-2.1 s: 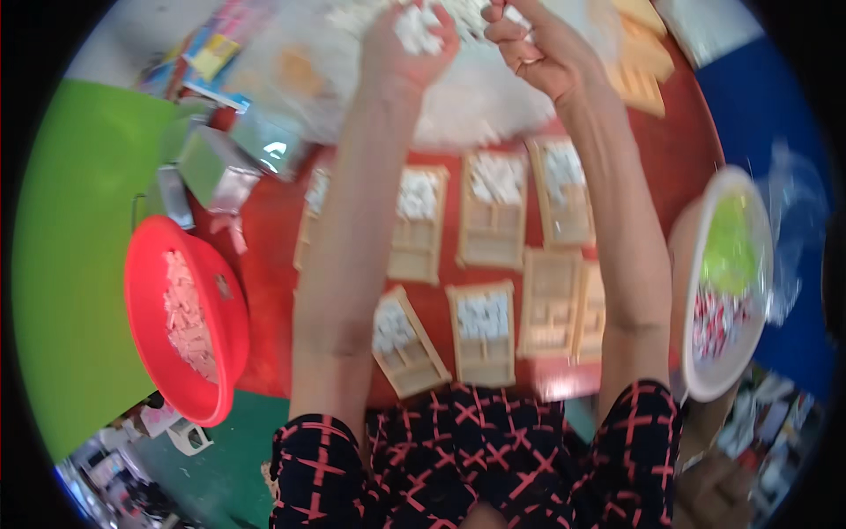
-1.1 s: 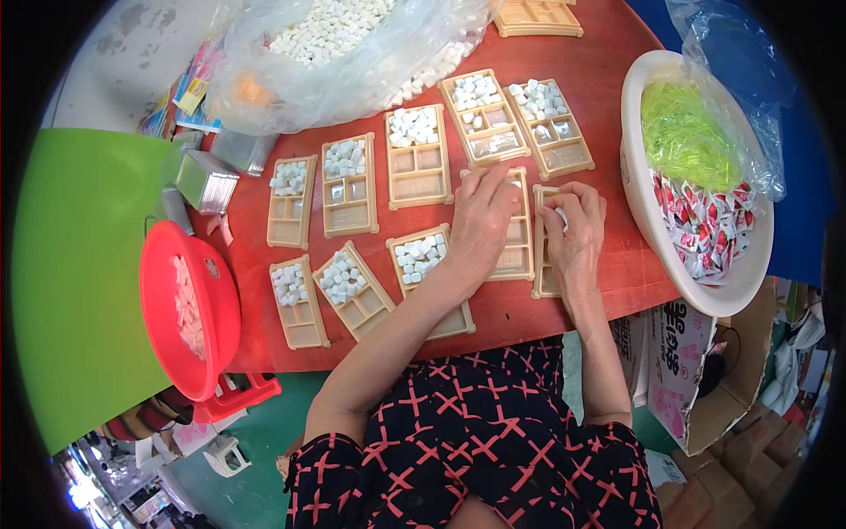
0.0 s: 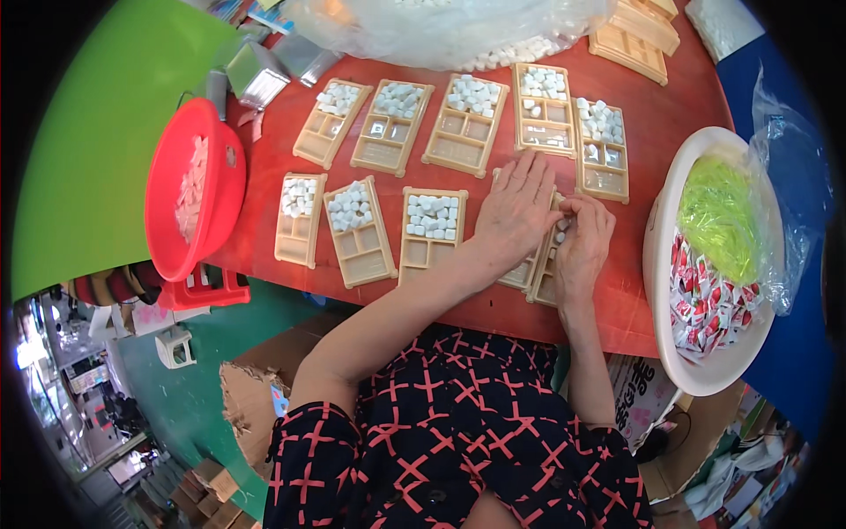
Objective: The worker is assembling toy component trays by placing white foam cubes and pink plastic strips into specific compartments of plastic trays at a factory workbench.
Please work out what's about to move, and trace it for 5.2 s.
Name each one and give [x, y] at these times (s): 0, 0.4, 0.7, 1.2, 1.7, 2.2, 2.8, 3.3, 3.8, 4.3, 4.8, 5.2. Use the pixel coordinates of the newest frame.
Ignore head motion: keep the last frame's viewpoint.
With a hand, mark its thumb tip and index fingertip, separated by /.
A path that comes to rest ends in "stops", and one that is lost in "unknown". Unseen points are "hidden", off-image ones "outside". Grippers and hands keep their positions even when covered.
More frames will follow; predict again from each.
handful of white foam cubes: hidden [545, 213] [545, 213] [529, 198] stops
handful of white foam cubes: [563, 229] [585, 229] stops
left hand: [555, 214]/[549, 166] [552, 192]/[541, 148] [505, 169]/[518, 151] [508, 226]/[519, 199] [556, 268]/[565, 257] [561, 272]/[574, 261] [564, 234]/[576, 228] [578, 114]/[590, 104] [594, 135]/[615, 121] [588, 120]/[605, 104] [577, 108]/[590, 106] [593, 151]/[603, 147]
right hand: [572, 214]/[567, 203] [603, 205]/[591, 197] [611, 218]/[605, 209] [543, 228]/[541, 217] [586, 271]/[596, 260] [589, 271]/[592, 259] [614, 230]/[616, 218] [615, 153]/[619, 146] [613, 154]/[616, 145] [615, 140]/[620, 125] [616, 139]/[619, 134] [616, 179]/[617, 174]

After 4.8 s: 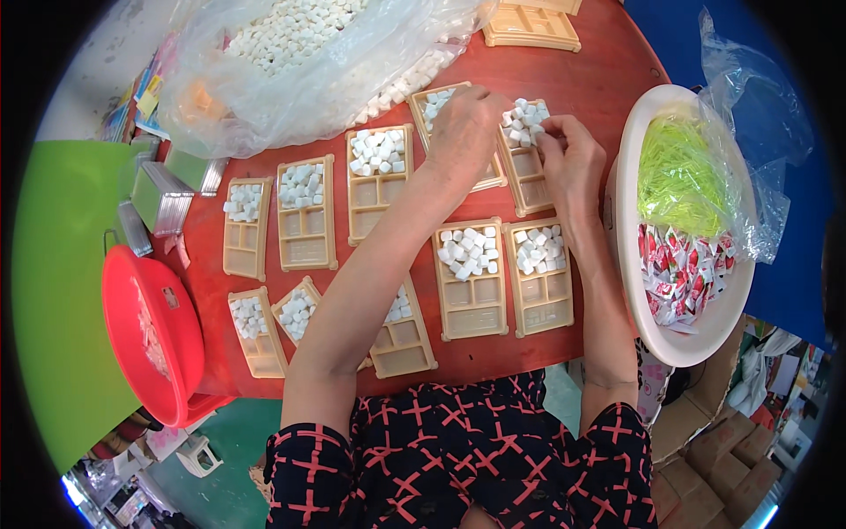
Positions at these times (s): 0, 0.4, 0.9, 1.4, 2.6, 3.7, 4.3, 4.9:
left hand: [490, 117]/[504, 109] [523, 164]/[532, 156] [521, 251]/[534, 240] [536, 285]/[547, 222] [439, 108]/[435, 97] [456, 127]/[451, 121] [441, 114]/[448, 108] [532, 173]/[520, 118]
right hand: [542, 135]/[544, 127] [555, 182]/[554, 174] [567, 237]/[561, 224] [580, 259]/[578, 236] [467, 85]/[468, 86] [487, 162]/[483, 156] [489, 100]/[489, 92] [548, 165]/[581, 126]

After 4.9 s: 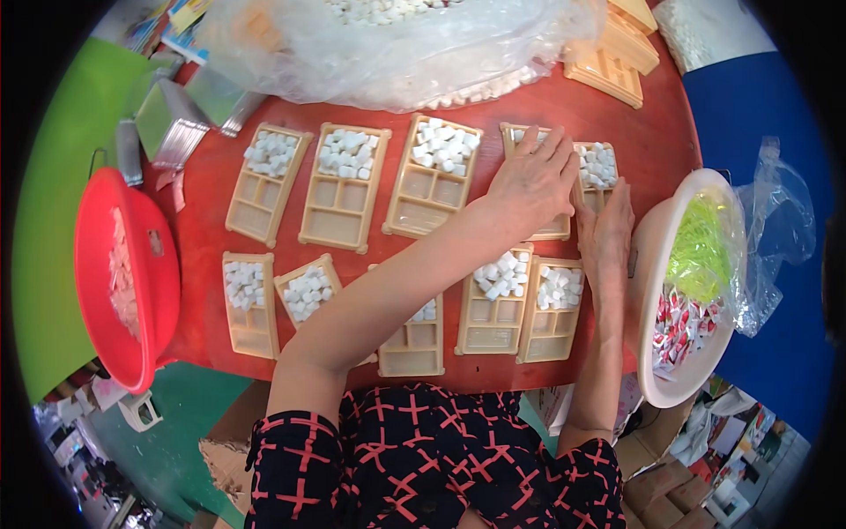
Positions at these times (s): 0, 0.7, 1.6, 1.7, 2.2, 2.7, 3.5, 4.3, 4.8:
left hand: [568, 206]/[574, 154] [551, 192]/[558, 143] [409, 90]/[420, 77] [409, 98]/[418, 82] [439, 143]/[439, 133] [386, 128]/[393, 113] [258, 140]/[258, 127] [268, 296]/[237, 268] [340, 323]/[317, 295]
right hand: [579, 202]/[619, 176] [574, 150]/[578, 122] [567, 111]/[567, 105] [555, 116]/[555, 110] [475, 134]/[470, 124] [449, 116]/[441, 110] [301, 131]/[289, 128] [343, 277]/[325, 261] [342, 269]/[327, 262]

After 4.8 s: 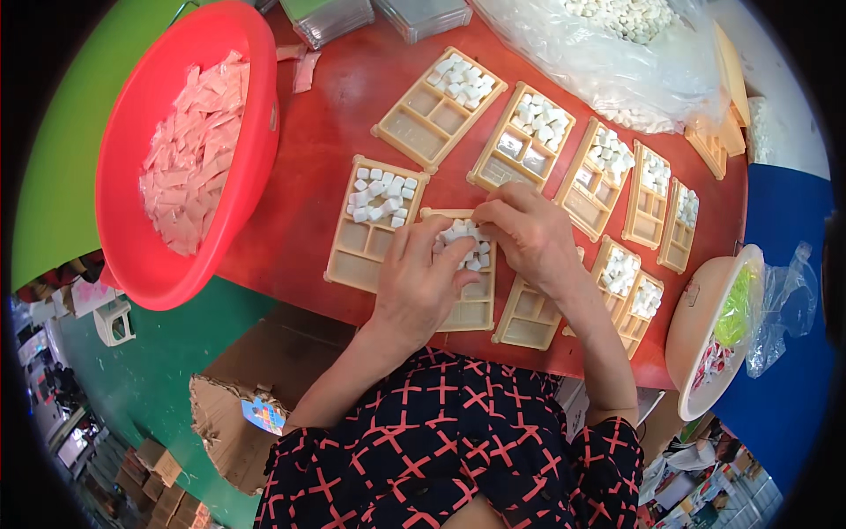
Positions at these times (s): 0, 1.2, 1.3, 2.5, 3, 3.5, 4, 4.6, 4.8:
left hand: [465, 277]/[468, 241] [377, 206]/[378, 188] [376, 204]/[376, 186] [444, 270]/[446, 256] [433, 263]/[431, 255] [518, 272]/[521, 268] [528, 268]/[549, 245] [595, 300]/[631, 252] [588, 298]/[615, 254]
right hand: [492, 223]/[484, 211] [477, 200]/[467, 191] [463, 193]/[454, 183] [480, 270]/[482, 257] [613, 223]/[618, 216] [574, 305]/[581, 301] [577, 302]/[598, 289] [618, 302]/[661, 270] [598, 301]/[640, 261]

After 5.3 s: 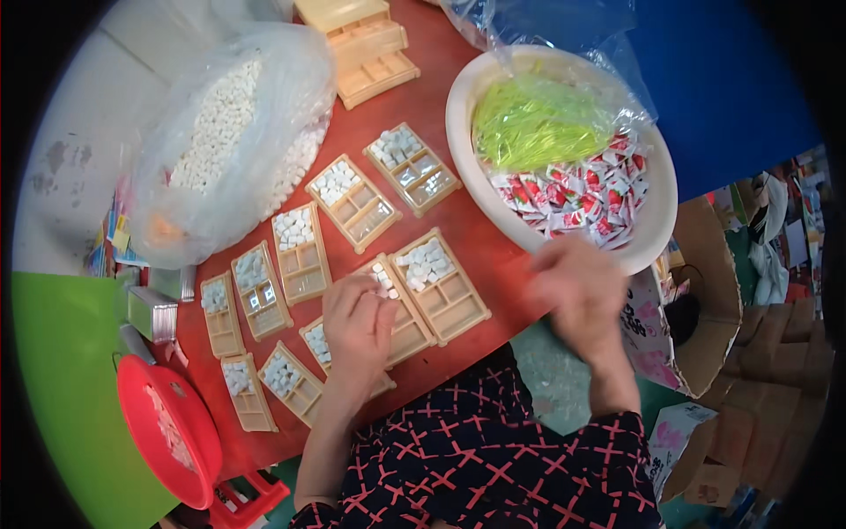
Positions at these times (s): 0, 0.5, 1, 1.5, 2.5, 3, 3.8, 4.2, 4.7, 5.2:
bunch of green plastic sticks: hidden hidden hidden hidden hidden hidden [596, 74] [301, 321] [324, 286] [328, 296]
clear plastic bag of green sticks: [549, 106] [549, 106] [549, 106] [550, 101] [561, 102] [556, 121] [554, 104] stops
left hand: [396, 298]/[386, 274] [604, 342]/[621, 335] [601, 362]/[618, 373] [551, 88]/[549, 74] [578, 80]/[581, 90] [556, 86]/[552, 94] [578, 103]/[579, 107] [318, 308]/[330, 310] [329, 283]/[336, 282] [337, 300]/[343, 298]
right hand: [526, 293]/[538, 280] [572, 372]/[590, 333] [574, 409]/[602, 363] [580, 147]/[564, 135] [571, 110]/[569, 105] [576, 115]/[571, 94] [668, 157]/[662, 148] [441, 184]/[435, 176] [375, 265]/[371, 265] [345, 275]/[335, 274]

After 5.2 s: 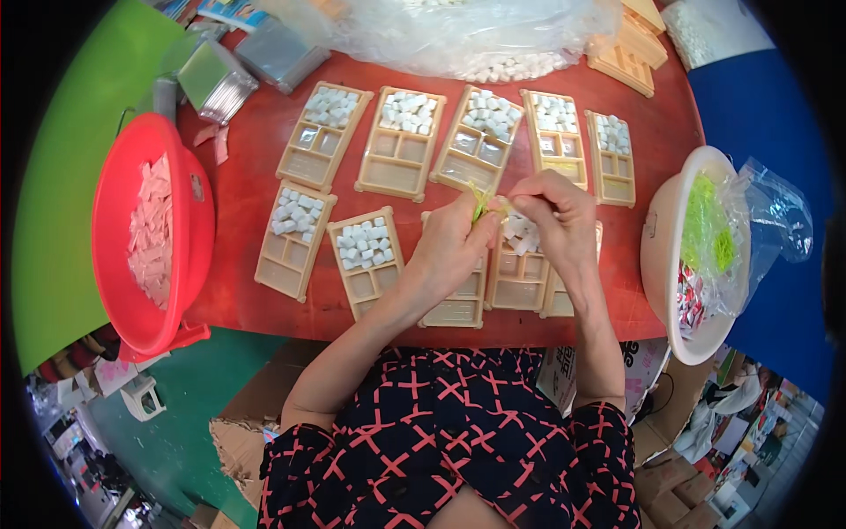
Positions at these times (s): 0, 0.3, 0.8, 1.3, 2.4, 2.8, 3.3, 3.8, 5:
bunch of green plastic sticks: [480, 202] [405, 213] [409, 208] [412, 214] [368, 212] [296, 247] [321, 326] [289, 318] [266, 341]
thin green plastic stick: hidden [490, 163] [501, 153] [499, 180] [488, 182] stops
thin green plastic stick: hidden hidden hidden hidden hidden [317, 158] [296, 174] stops
thin green plastic stick: hidden hidden hidden hidden hidden hidden [312, 301] [278, 278] [278, 278]
left hand: [491, 213]/[491, 215] [422, 216]/[429, 220] [422, 211]/[431, 208] [426, 222]/[433, 221] [374, 220]/[381, 219] [303, 245]/[320, 247] [328, 321]/[341, 326] [297, 311]/[306, 302] [278, 330]/[279, 324]
right hand: [521, 200]/[515, 191] [504, 170]/[501, 162] [509, 177]/[512, 172] [521, 174]/[518, 167] [359, 182]/[356, 187] [311, 136]/[318, 133] [349, 273]/[354, 274] [312, 257]/[317, 254] [356, 342]/[345, 335]

